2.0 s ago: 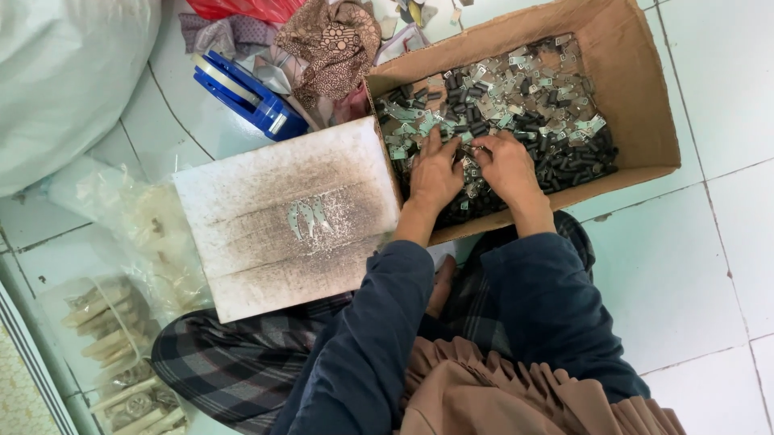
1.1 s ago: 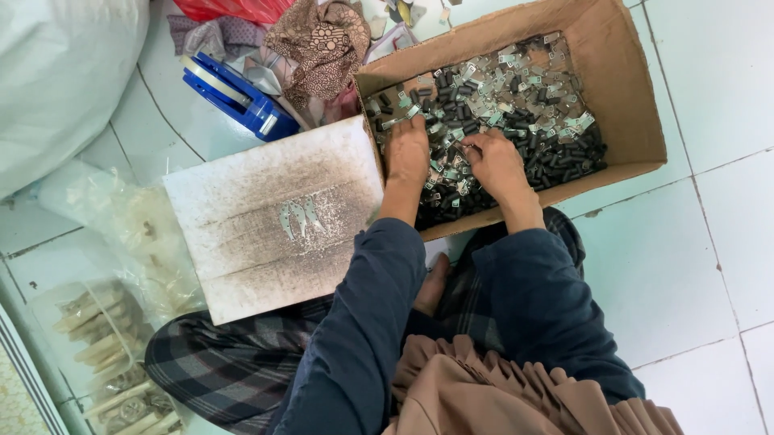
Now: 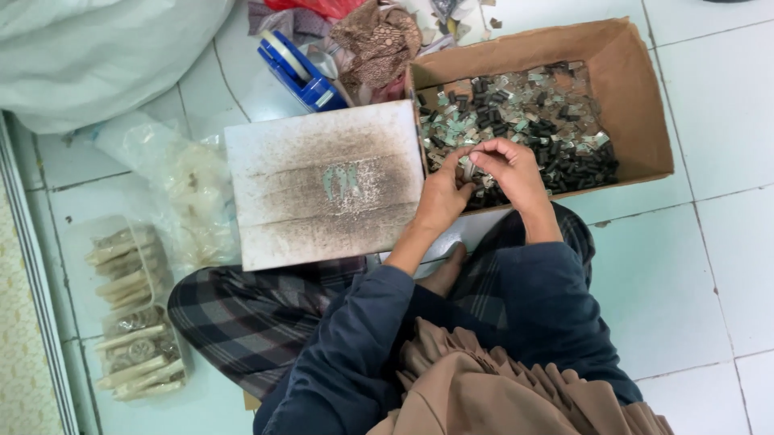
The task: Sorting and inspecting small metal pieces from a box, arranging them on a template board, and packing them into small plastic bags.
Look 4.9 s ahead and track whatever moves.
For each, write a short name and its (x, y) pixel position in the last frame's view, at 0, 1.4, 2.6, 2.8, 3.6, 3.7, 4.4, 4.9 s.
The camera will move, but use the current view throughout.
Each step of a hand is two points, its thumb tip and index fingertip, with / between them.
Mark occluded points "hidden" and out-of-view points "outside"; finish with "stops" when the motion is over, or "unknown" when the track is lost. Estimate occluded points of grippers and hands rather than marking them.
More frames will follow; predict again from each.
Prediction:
curved silver metal blade: (467, 166) (378, 170) stops
curved silver metal blade: hidden hidden (383, 159) (392, 172) stops
curved silver metal blade: hidden hidden hidden hidden hidden (472, 139) (348, 220) (348, 221)
left hand: (472, 189)/(468, 152) (466, 169)/(465, 167) (408, 182)/(411, 170) (460, 152)/(468, 142) (471, 143)/(479, 125) (468, 139)/(478, 122) (342, 223)/(338, 215) (427, 176)/(434, 167)
right hand: (472, 157)/(474, 151) (486, 166)/(479, 151) (437, 140)/(435, 131) (471, 146)/(470, 140) (478, 149)/(475, 148) (475, 146)/(472, 141) (355, 232)/(353, 221) (475, 155)/(472, 146)

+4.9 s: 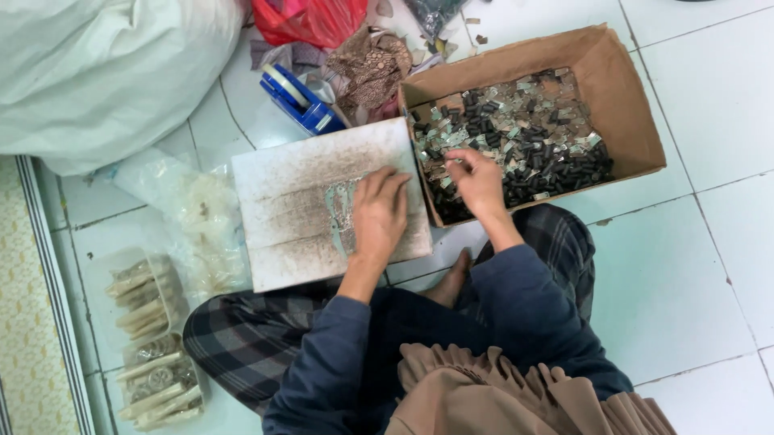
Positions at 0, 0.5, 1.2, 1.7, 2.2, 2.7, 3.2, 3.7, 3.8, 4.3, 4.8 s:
curved silver metal blade: hidden hidden (459, 134) (425, 172) (340, 239) stops
left hand: (405, 187)/(410, 178) (445, 159)/(440, 146) (453, 141)/(452, 139) (419, 186)/(425, 178) (336, 254)/(332, 241) (387, 211)/(389, 197) (495, 183)/(497, 160) (489, 177)/(484, 155) (489, 177)/(482, 154) (483, 177)/(473, 150) (485, 174)/(480, 152)
right hand: (451, 165)/(448, 157) (472, 136)/(465, 127) (467, 135)/(466, 131) (434, 169)/(434, 157) (343, 235)/(334, 229) (400, 195)/(394, 185) (543, 151)/(546, 141) (517, 150)/(527, 126) (513, 154)/(519, 130) (498, 157)/(489, 130) (539, 130)/(539, 123)

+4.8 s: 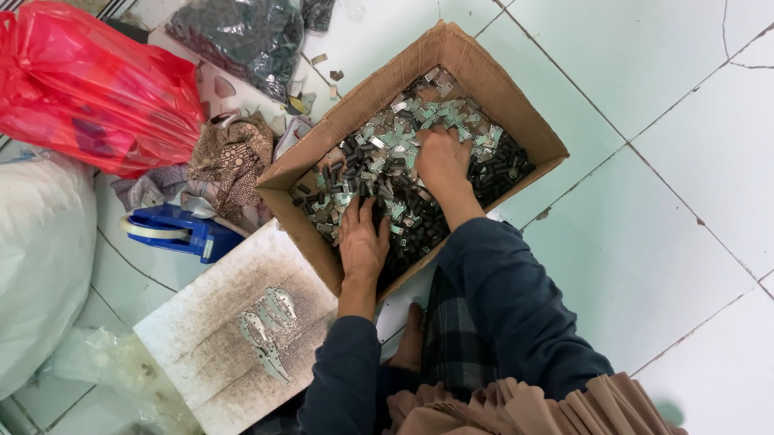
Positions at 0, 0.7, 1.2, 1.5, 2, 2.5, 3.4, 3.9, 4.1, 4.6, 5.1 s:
curved silver metal blade: hidden hidden (358, 254) (318, 316) (278, 347) (287, 350) stops
left hand: (388, 220)/(372, 199) (378, 214)/(374, 201) (340, 284)/(340, 271) (305, 356)/(299, 348) (276, 382)/(270, 371) (358, 264)/(348, 240) (385, 240)/(382, 209) (400, 250)/(405, 242) (394, 241)/(397, 220) (396, 243)/(394, 223) (387, 238)/(387, 235)
right hand: (422, 146)/(421, 137) (416, 160)/(419, 156) (356, 258)/(350, 239) (307, 312)/(297, 304) (263, 357)/(251, 352) (346, 208)/(337, 200) (371, 169)/(366, 153) (341, 239)/(331, 223) (349, 208)/(342, 200) (339, 217)/(333, 205) (340, 243)/(332, 235)

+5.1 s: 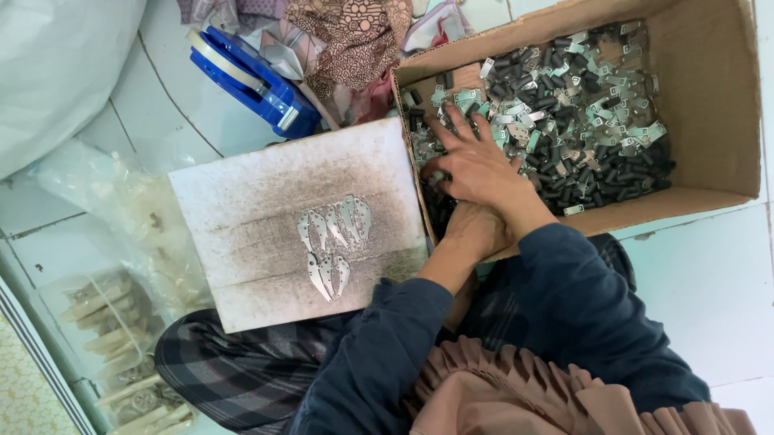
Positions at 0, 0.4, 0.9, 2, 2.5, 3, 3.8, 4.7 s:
curved silver metal blade: hidden hidden (485, 165) (367, 294) stops
curved silver metal blade: hidden hidden hidden hidden hidden (534, 134) (445, 265) (374, 279)
left hand: (526, 214)/(517, 208) (520, 206)/(525, 197) (488, 250)/(510, 241) (445, 267)/(457, 255) (467, 210)/(461, 203) (472, 206)/(471, 203) (436, 289)/(439, 274) (391, 318)/(363, 292)
right hand: (441, 185)/(435, 171) (459, 162)/(456, 148) (479, 181)/(474, 165) (483, 177)/(478, 169) (494, 154)/(496, 151) (534, 145)/(537, 138) (459, 255)/(453, 245) (370, 274)/(370, 270)

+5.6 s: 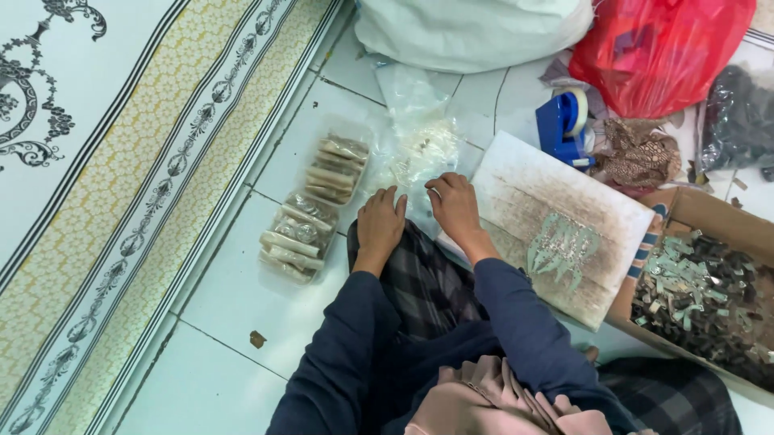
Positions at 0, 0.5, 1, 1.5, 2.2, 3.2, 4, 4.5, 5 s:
small clear plastic bag: hidden hidden (410, 169) (483, 180) (540, 275) (517, 247) (505, 268) (572, 242) (581, 230)
curved silver metal blade: (576, 278) (576, 278) (576, 278) hidden hidden hidden (579, 273) (601, 271) (638, 236)
left hand: (408, 196)/(395, 188) (389, 194)/(396, 189) (390, 184)/(383, 166) (392, 192)/(392, 178) (515, 302)/(518, 297) (381, 235)/(359, 211) (498, 258)/(520, 232) (577, 210)/(574, 206) (578, 203)/(570, 202)
right hand: (430, 191)/(427, 186) (410, 188)/(418, 159) (426, 162)/(420, 154) (516, 179)/(516, 161) (597, 270)/(603, 251) (525, 276)/(525, 272) (567, 266)/(581, 262) (599, 263)/(608, 260) (622, 234)/(632, 228)

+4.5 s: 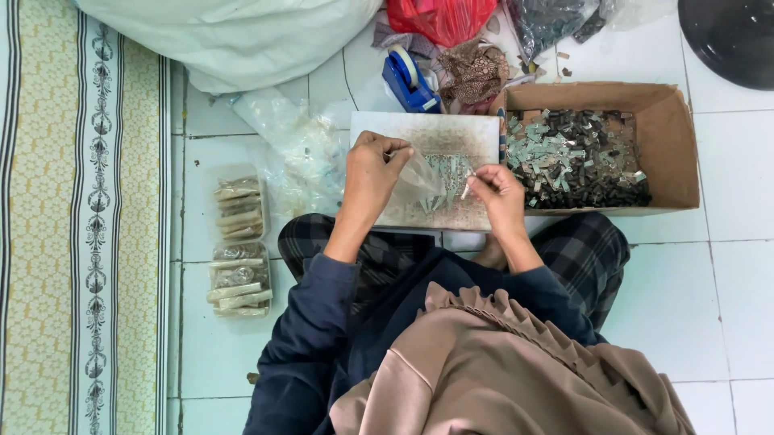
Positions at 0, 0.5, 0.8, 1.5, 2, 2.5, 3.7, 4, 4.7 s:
small clear plastic bag: (417, 179) (420, 165) (405, 162) (407, 178) (409, 171) (405, 164) (396, 176) (405, 161) (407, 171)
curved silver metal blade: (467, 187) (430, 155) hidden hidden hidden hidden hidden hidden hidden
left hand: (406, 150)/(404, 148) (404, 145)/(400, 146) (385, 131)/(383, 127) (374, 157)/(402, 161) (385, 158)/(404, 144) (371, 155)/(392, 131) (378, 166)/(388, 147) (375, 162)/(390, 134) (384, 168)/(395, 147)
right hand: (468, 180)/(474, 174) (432, 157)/(434, 149) (469, 145)/(471, 138) (464, 164)/(470, 157) (442, 149)/(442, 134) (452, 165)/(457, 154) (422, 153)/(426, 144) (461, 150)/(465, 138) (464, 158)/(470, 148)

